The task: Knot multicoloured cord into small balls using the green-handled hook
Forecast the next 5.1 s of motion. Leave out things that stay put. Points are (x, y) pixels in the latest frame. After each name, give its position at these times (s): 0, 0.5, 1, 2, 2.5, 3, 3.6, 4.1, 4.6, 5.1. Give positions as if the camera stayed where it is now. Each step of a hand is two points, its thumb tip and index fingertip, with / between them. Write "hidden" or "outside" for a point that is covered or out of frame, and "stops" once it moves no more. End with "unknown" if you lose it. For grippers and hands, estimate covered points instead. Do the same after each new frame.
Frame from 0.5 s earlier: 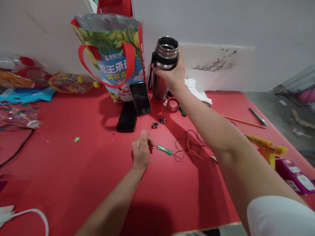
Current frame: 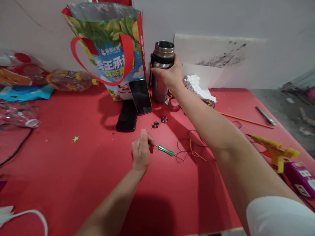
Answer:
small knotted cord ball: (156, 125) (156, 125) (157, 126) (156, 134) (167, 142) (157, 128) (153, 125) (156, 123) (157, 126) (158, 130)
loose multicoloured cord: (193, 147) (193, 147) (193, 147) (193, 147) (193, 147) (193, 147) (193, 147) (193, 147) (193, 147) (231, 149)
left hand: (144, 130)/(154, 146) (141, 129)/(152, 144) (158, 134)/(161, 132) (158, 135)/(154, 128) (168, 146)/(160, 141) (155, 127)/(154, 125) (145, 121)/(149, 118) (159, 126)/(160, 120) (166, 135)/(171, 128) unknown
right hand: (149, 64)/(158, 57) (155, 71)/(169, 55) (163, 123)/(158, 121) (157, 135)/(155, 133) (171, 139)/(169, 139) (174, 129)/(176, 133) (173, 129)/(176, 133) (175, 129)/(176, 132) (177, 129)/(177, 131) (194, 123)/(193, 123)

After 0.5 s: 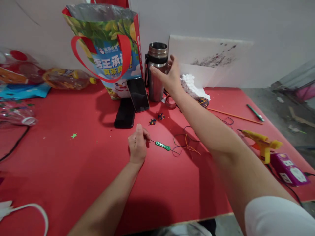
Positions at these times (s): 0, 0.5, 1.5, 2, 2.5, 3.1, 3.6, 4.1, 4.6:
small knotted cord ball: (153, 122) (154, 123) (153, 130) (164, 137) (154, 125) (150, 122) (153, 120) (154, 122) (155, 125)
loose multicoloured cord: (189, 142) (189, 142) (189, 142) (189, 142) (189, 142) (189, 142) (189, 142) (189, 142) (222, 141)
left hand: (139, 124)/(149, 139) (155, 130)/(158, 129) (155, 130)/(151, 124) (165, 140)/(157, 136) (153, 123)/(151, 122) (142, 118)/(146, 115) (156, 123)/(157, 117) (163, 130)/(167, 124) unknown
right hand: (152, 69)/(165, 55) (160, 120)/(156, 118) (154, 131)/(152, 129) (167, 133)/(165, 134) (170, 125)/(172, 129) (169, 126)/(172, 129) (171, 125)/(172, 128) (173, 125)/(173, 127) (189, 118)/(188, 119)

